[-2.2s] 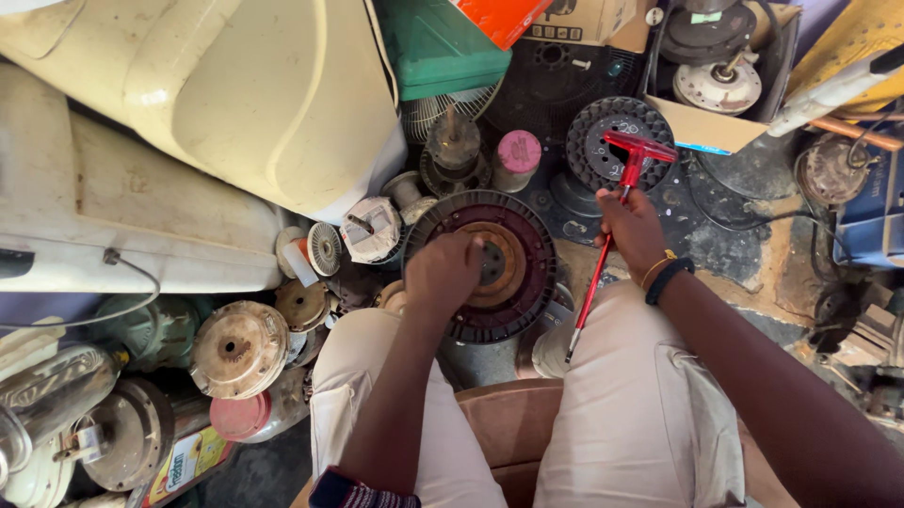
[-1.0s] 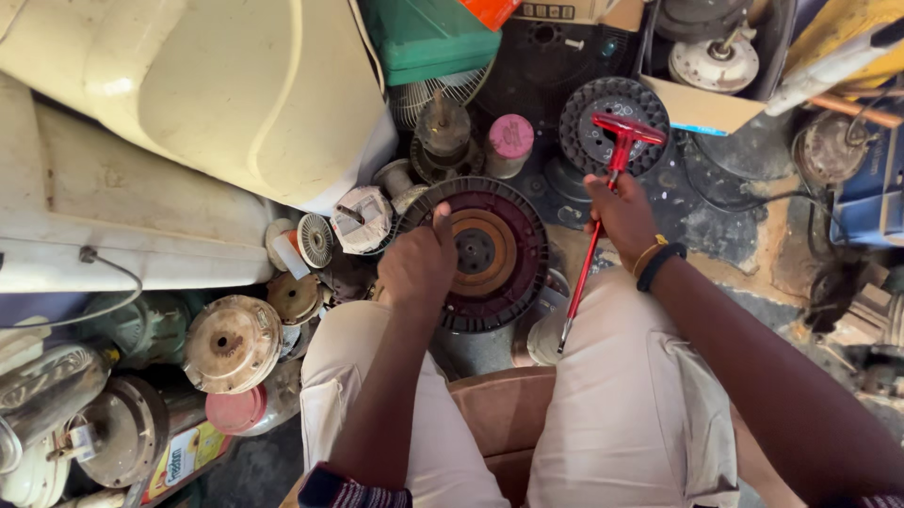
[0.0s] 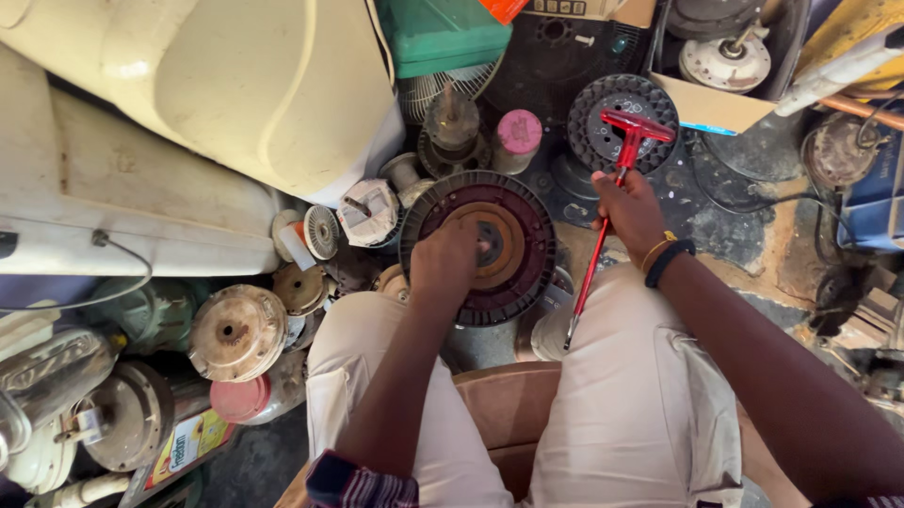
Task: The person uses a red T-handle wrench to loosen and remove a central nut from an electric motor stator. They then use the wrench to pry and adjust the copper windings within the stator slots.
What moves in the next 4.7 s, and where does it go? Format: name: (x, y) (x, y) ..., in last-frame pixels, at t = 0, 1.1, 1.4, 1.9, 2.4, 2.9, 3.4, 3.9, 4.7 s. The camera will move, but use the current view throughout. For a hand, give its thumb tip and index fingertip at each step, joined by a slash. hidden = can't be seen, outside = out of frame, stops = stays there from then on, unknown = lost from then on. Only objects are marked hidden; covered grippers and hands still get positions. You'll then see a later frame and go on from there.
left hand: (491, 234)/(476, 234) (492, 229)/(475, 236) (491, 233)/(473, 243) (490, 227)/(469, 244) (494, 227)/(476, 229) (497, 240)/(486, 228) (494, 227)/(473, 235) (493, 231)/(473, 242) (458, 223)/(443, 205)

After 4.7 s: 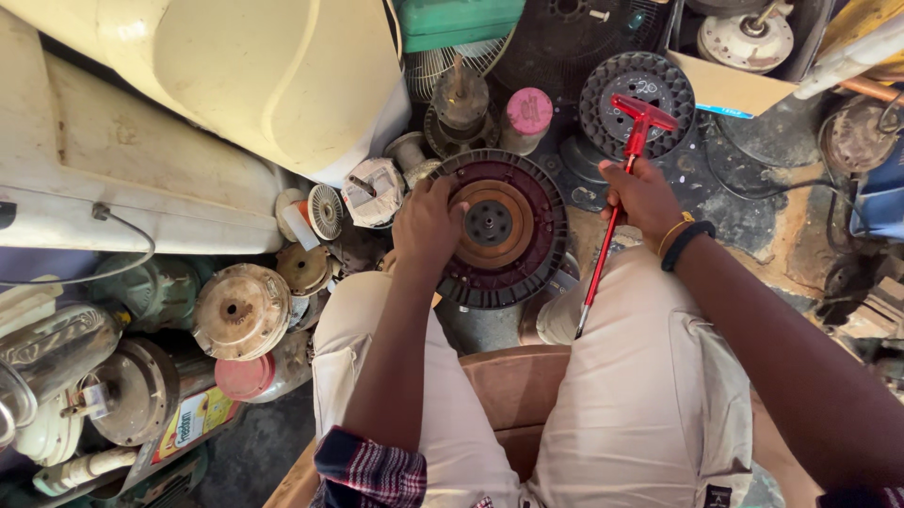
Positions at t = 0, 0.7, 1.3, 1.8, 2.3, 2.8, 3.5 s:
red T-handle wrench: (624, 181) (624, 182) (625, 181) (615, 182) (612, 187) (607, 190) (605, 192)
left hand: (464, 205)/(450, 186) (462, 202)/(429, 169) (476, 195)/(454, 179) (466, 198)/(457, 191) stops
right hand: (603, 166)/(610, 177) (604, 166)/(611, 177) (609, 161)/(614, 176) (598, 172)/(599, 183) (594, 175)/(596, 187) (587, 178)/(594, 191) (587, 180)/(593, 192)

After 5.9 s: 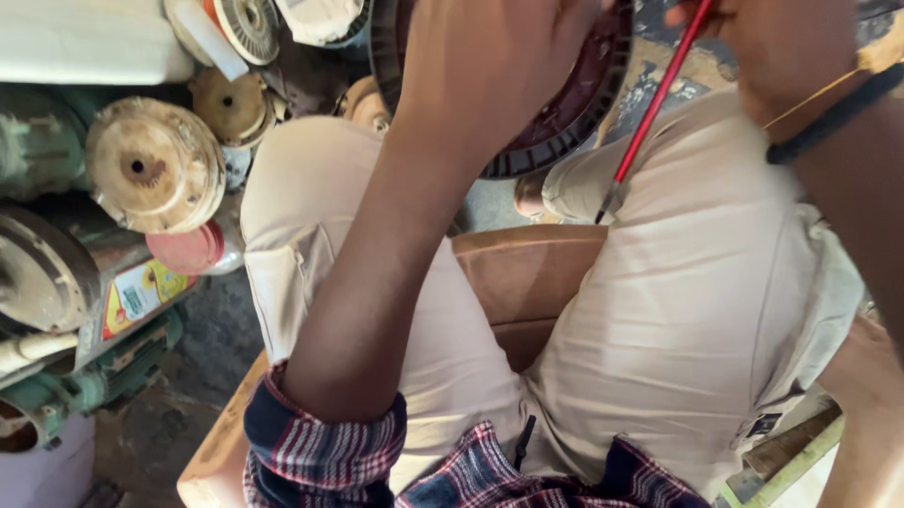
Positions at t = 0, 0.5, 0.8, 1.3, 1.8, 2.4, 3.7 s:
red T-handle wrench: (695, 24) outside outside outside outside outside outside
left hand: (568, 19)/(546, 16) (501, 44)/(522, 28) (516, 40)/(514, 28) (512, 4)/(482, 15) (534, 1)/(485, 44) outside/(480, 35) outside/(464, 5)
right hand: (707, 0)/outside outside outside outside outside outside outside/(890, 36)

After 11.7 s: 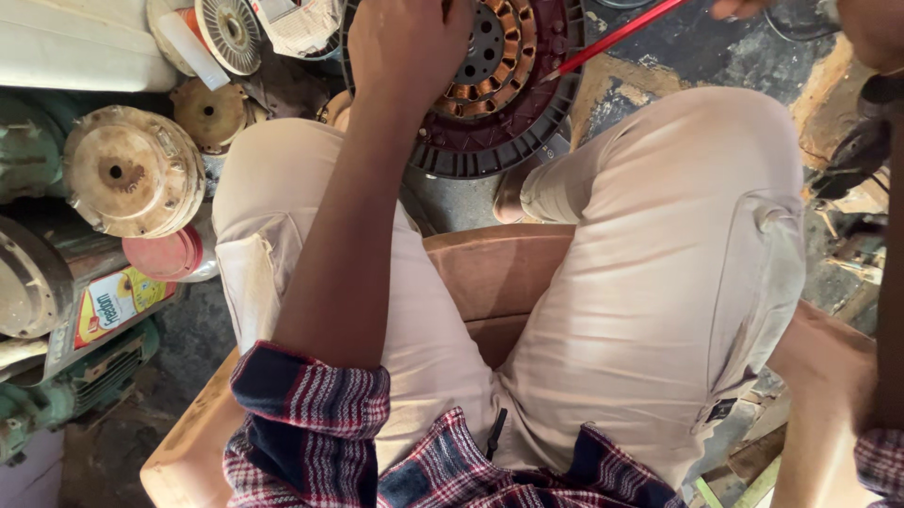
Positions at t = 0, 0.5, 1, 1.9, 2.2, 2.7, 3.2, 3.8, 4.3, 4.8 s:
red T-handle wrench: hidden (699, 27) (731, 173) (635, 223) (580, 279) (542, 309) (574, 276) (568, 275) (646, 207) (674, 196)
copper-wound motor stator: (466, 44) (467, 44) (480, 40) (477, 42) (484, 45) (481, 49) (482, 48) (482, 46) stops
left hand: outside outside/(433, 0) outside outside outside outside/(464, 9) outside/(463, 9) outside/(466, 4) outside/(473, 0) outside

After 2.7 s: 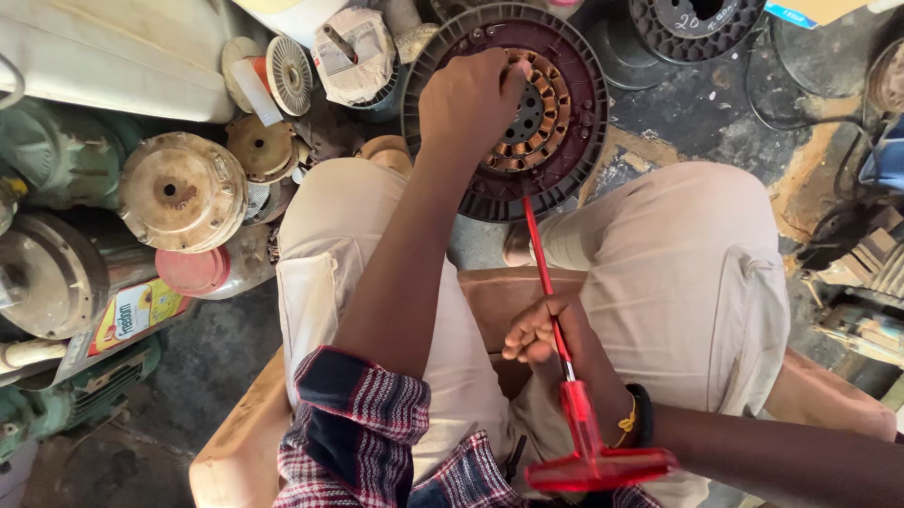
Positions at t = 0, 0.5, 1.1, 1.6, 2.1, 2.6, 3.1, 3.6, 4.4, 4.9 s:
red T-handle wrench: (559, 343) (588, 314) (584, 313) (661, 253) (683, 247) (582, 300) (601, 296) (676, 245) (721, 215) (694, 234)
left hand: (524, 65)/(500, 77) (522, 65)/(498, 76) (526, 63)/(501, 72) (533, 61)/(507, 70) (536, 56)/(513, 64) (528, 61)/(501, 69) stops
right hand: (535, 353)/(529, 330) (585, 309)/(558, 302) (587, 307)/(559, 302) (642, 230)/(607, 256) (626, 248)/(611, 249) (545, 316)/(526, 258) (561, 299)/(541, 256) (651, 213)/(590, 223) (690, 166)/(624, 209) (655, 188)/(599, 228)

